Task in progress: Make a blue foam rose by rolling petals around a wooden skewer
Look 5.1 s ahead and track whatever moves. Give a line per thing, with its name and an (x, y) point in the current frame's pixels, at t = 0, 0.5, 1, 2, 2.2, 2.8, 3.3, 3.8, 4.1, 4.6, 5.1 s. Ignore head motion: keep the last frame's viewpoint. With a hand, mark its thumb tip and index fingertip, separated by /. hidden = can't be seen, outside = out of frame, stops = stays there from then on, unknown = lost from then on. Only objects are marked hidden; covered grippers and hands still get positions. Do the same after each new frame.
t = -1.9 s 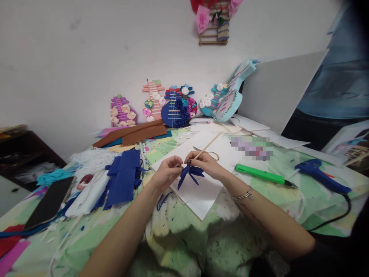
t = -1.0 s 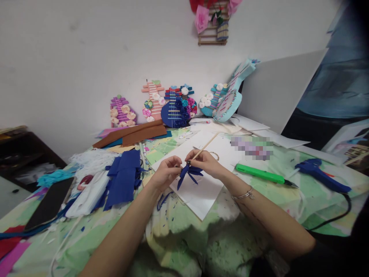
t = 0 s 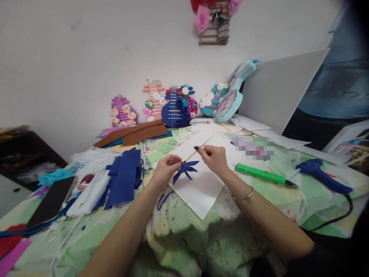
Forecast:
blue foam petal piece: (184, 168) (185, 171) (185, 171) (187, 159) (182, 162) (190, 176) (189, 175) (190, 175) (189, 176) (188, 171) (187, 169)
wooden skewer: (198, 149) (200, 155) (199, 156) (188, 156) (191, 158) (193, 154) (192, 153) (191, 154) (190, 155) (193, 152) (194, 151)
left hand: (185, 165)/(181, 160) (185, 167)/(183, 162) (184, 167)/(182, 163) (182, 163)/(178, 155) (180, 158)/(177, 155) (189, 167)/(183, 164) (190, 168)/(186, 163) (190, 168)/(187, 165) (190, 168)/(187, 165) (188, 165)/(186, 163) (185, 163)/(181, 163)
right hand: (196, 149)/(202, 160) (194, 158)/(189, 162) (201, 155)/(195, 159) (195, 156)/(197, 162) (191, 163)/(196, 168) (188, 164)/(188, 162) (189, 165)/(190, 162) (189, 166)/(190, 163) (188, 166)/(190, 164) (189, 164)/(191, 159) (192, 161)/(192, 160)

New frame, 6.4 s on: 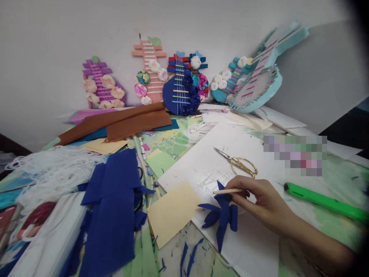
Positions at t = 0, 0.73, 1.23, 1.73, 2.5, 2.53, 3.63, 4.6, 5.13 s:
blue foam petal piece: (223, 213) (226, 212) (224, 211) (231, 217) (231, 207) (230, 208) (238, 213) (233, 212) (230, 213)
wooden skewer: (231, 192) (237, 187) (236, 188) (229, 181) (227, 176) (227, 177) (229, 178) (253, 175) (257, 177)
right hand: (230, 194)/(224, 195) (232, 201)/(228, 191) (230, 199)/(225, 191) (230, 193)/(227, 189) (230, 186)/(232, 188) (230, 187)/(232, 188) (234, 187)/(234, 190) (237, 184)/(230, 183) (236, 182)/(232, 183)

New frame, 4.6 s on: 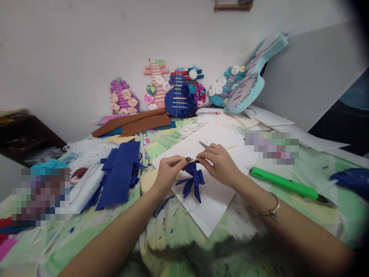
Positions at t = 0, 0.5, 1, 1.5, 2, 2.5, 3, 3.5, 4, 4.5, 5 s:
blue foam petal piece: (193, 178) (192, 179) (192, 179) (191, 179) (192, 176) (192, 171) (185, 165) (186, 164) (186, 163) (190, 167) (190, 172)
left hand: (190, 160)/(193, 162) (192, 164)/(194, 162) (192, 165)/(194, 161) (192, 166)/(194, 161) (191, 166)/(193, 162) (191, 166)/(193, 162) (188, 165)/(191, 164) (187, 166)/(190, 163) (188, 166)/(188, 167) (192, 170)/(189, 169) (192, 170)/(187, 167)

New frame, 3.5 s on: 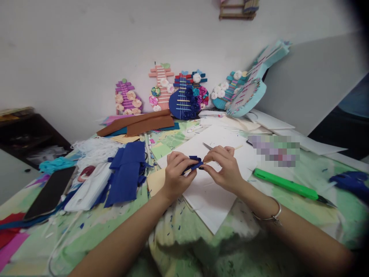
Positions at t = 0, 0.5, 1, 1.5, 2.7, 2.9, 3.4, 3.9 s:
blue foam petal piece: (194, 164) (194, 163) (198, 166) (198, 171) (197, 167) stops

